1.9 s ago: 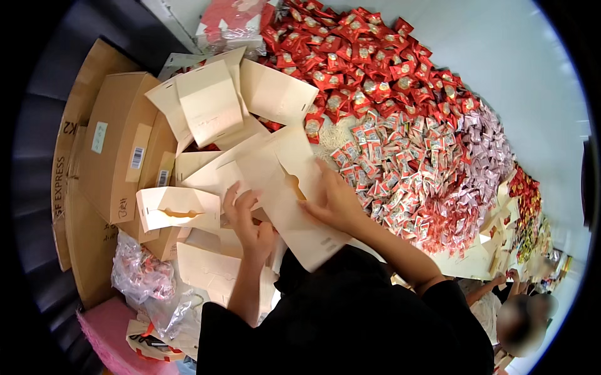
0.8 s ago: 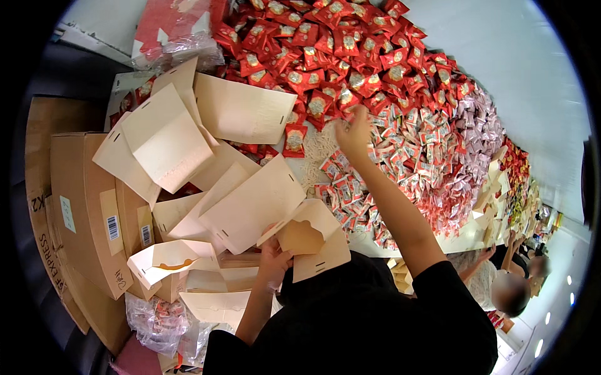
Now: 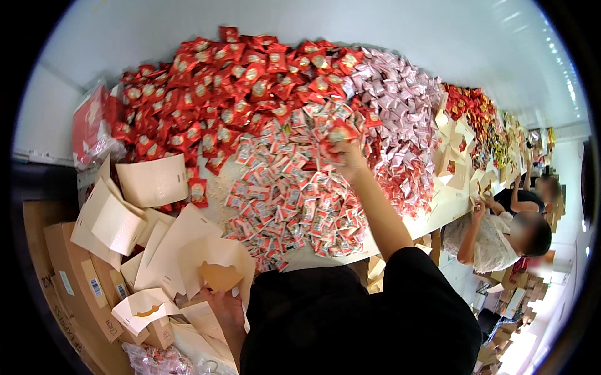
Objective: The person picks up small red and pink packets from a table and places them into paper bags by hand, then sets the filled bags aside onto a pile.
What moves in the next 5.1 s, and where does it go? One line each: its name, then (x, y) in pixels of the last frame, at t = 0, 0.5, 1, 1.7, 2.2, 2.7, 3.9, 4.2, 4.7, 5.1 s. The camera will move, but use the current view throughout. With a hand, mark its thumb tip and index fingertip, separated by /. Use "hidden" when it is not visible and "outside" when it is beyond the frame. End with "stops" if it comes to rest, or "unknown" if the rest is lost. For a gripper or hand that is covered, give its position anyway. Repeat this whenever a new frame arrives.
cream paper bag: (218, 269) (260, 259) (299, 258) (360, 247) (378, 245) (391, 246) (393, 246) (390, 227) (425, 215) (440, 152)
handful of red and pink packets: (340, 136) (366, 101) (422, 175) (369, 221) (391, 229) (381, 237) (374, 239) (369, 219) (405, 211) (437, 150)
left hand: (223, 288)/(202, 273) (257, 288)/(236, 274) (282, 281)/(268, 266) (334, 255)/(313, 240) (363, 242)/(344, 222) (365, 239)/(351, 217) (372, 240)/(361, 219) (363, 233)/(348, 215) (398, 229)/(386, 208) (311, 221)/(303, 205)
right hand: (332, 149)/(330, 135) (360, 107)/(369, 93) (411, 183)/(413, 164) (372, 227)/(371, 213) (384, 233)/(389, 212) (380, 243)/(381, 224) (382, 247)/(378, 243) (413, 214)/(413, 202) (407, 234)/(407, 226) (433, 166)/(431, 164)

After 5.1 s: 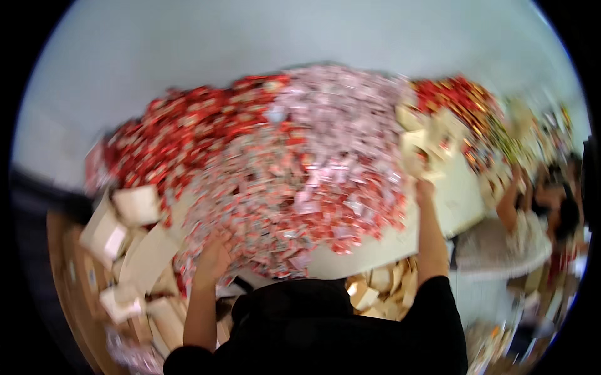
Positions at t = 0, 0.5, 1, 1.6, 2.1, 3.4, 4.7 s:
cream paper bag: (137, 205) (137, 205) (146, 194) (157, 256) (175, 266) (175, 297) (207, 300)
handful of red and pink packets: hidden hidden hidden hidden hidden (184, 187) (315, 158)
left hand: (227, 236)/(228, 223) (140, 246)/(143, 244) (153, 206)/(152, 205) (154, 246)/(164, 236) (187, 269)/(177, 258) (181, 304)/(179, 285) (201, 299)/(201, 284)
right hand: (419, 178)/(418, 177) (372, 200)/(381, 191) (319, 238)/(330, 226) (161, 247)/(172, 220) (173, 260)/(166, 235) (182, 211)/(174, 206) (304, 135)/(314, 138)

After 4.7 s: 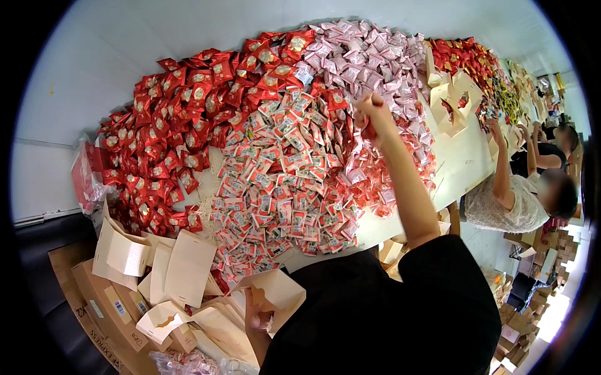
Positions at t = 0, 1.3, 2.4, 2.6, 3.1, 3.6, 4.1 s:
cream paper bag: (269, 300) (301, 257) (374, 253) (377, 259) (377, 261) (391, 251) (431, 232)
handful of red and pink packets: (367, 127) (423, 173) (362, 233) (365, 236) (362, 228) (358, 230) (386, 215)
left hand: (258, 299)/(248, 281) (284, 266)/(272, 249) (345, 232)/(325, 220) (347, 231)/(329, 218) (348, 230)/(331, 216) (355, 232)/(342, 215) (376, 214)/(364, 198)
right hand: (353, 102)/(363, 105) (420, 157)/(423, 151) (360, 234)/(358, 225) (367, 235)/(358, 222) (370, 239)/(363, 222) (365, 240)/(364, 233) (403, 222)/(402, 216)

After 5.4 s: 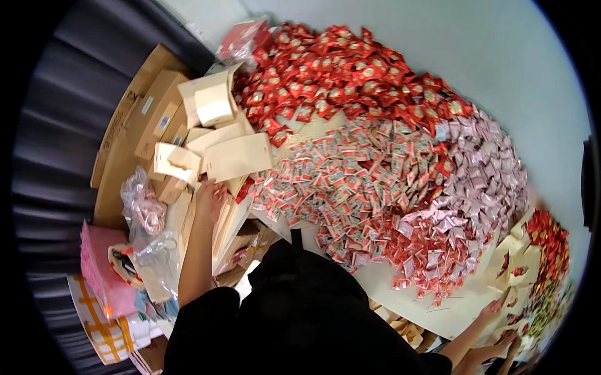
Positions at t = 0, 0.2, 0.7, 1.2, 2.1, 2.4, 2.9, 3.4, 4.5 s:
cream paper bag: (238, 157) (242, 154) (237, 122) (261, 168) (253, 187) (261, 200) (258, 209) (261, 217) (309, 254)
handful of red and pink packets: hidden hidden hidden hidden hidden (278, 126) (303, 169) (321, 172) (477, 199)
left hand: (218, 181)/(218, 176) (234, 171)/(229, 156) (221, 137)/(221, 129) (256, 189)/(245, 170) (245, 193)/(246, 182) (249, 201)/(248, 187) (244, 208)/(244, 190) (254, 216)/(248, 194) (299, 251)/(298, 222)
right hand: (498, 302)/(498, 297) (470, 293)/(470, 288) (400, 260)/(402, 254) (256, 169)/(283, 138) (259, 169)/(259, 151) (279, 130)/(279, 113) (299, 171)/(306, 158) (313, 172)/(318, 159) (468, 204)/(473, 198)

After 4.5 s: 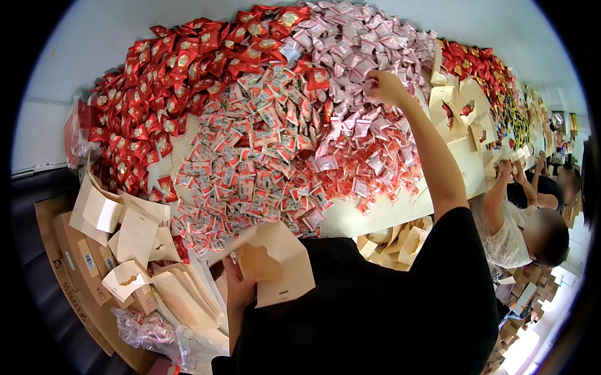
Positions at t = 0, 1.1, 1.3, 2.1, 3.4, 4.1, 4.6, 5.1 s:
cream paper bag: (268, 262) (307, 210) (325, 208) (336, 205) hidden hidden hidden hidden
cream paper bag: (137, 235) (137, 235) (137, 235) (137, 235) (137, 235) (147, 234) (158, 254) (165, 226)
handful of red and pink packets: (374, 84) (380, 213) (335, 228) (334, 225) hidden hidden hidden hidden
left hand: (257, 271)/(235, 245) (310, 230)/(287, 206) (324, 231)/(305, 204) (328, 229)/(314, 197) (175, 248)/(171, 243) (154, 255)/(155, 248) (151, 240)/(155, 234) (147, 247)/(148, 231)
right hand: (368, 95)/(369, 86) (366, 210)/(370, 192) (335, 227)/(329, 214) (347, 222)/(349, 217) (469, 143)/(468, 142) (397, 156)/(399, 149) (168, 252)/(162, 214) (186, 236)/(177, 202)

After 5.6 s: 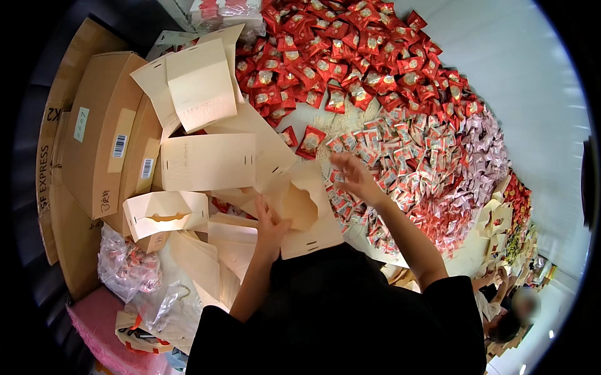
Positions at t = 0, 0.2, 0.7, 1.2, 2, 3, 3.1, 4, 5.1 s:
cream paper bag: (300, 208) (309, 234) (310, 238) (324, 233) (353, 224) (418, 250) (427, 252) (450, 261) (462, 265)
handful of red and pink packets: (311, 142) (309, 143) (317, 172) (427, 163) (480, 137) (439, 249) (454, 256) (441, 256) (461, 265)
left hand: (292, 221)/(271, 194) (292, 242)/(288, 213) (288, 247)/(283, 223) (289, 246)/(285, 219) (317, 245)/(302, 218) (393, 247)/(387, 228) (405, 248)/(400, 228) (429, 253)/(430, 228) (416, 241)/(414, 231)
right hand: (334, 184)/(330, 159) (318, 153)/(303, 142) (316, 179)/(309, 167) (412, 157)/(429, 152) (471, 140)/(478, 135) (433, 248)/(441, 243) (447, 250)/(453, 247) (434, 262)/(437, 253) (444, 274)/(448, 272)

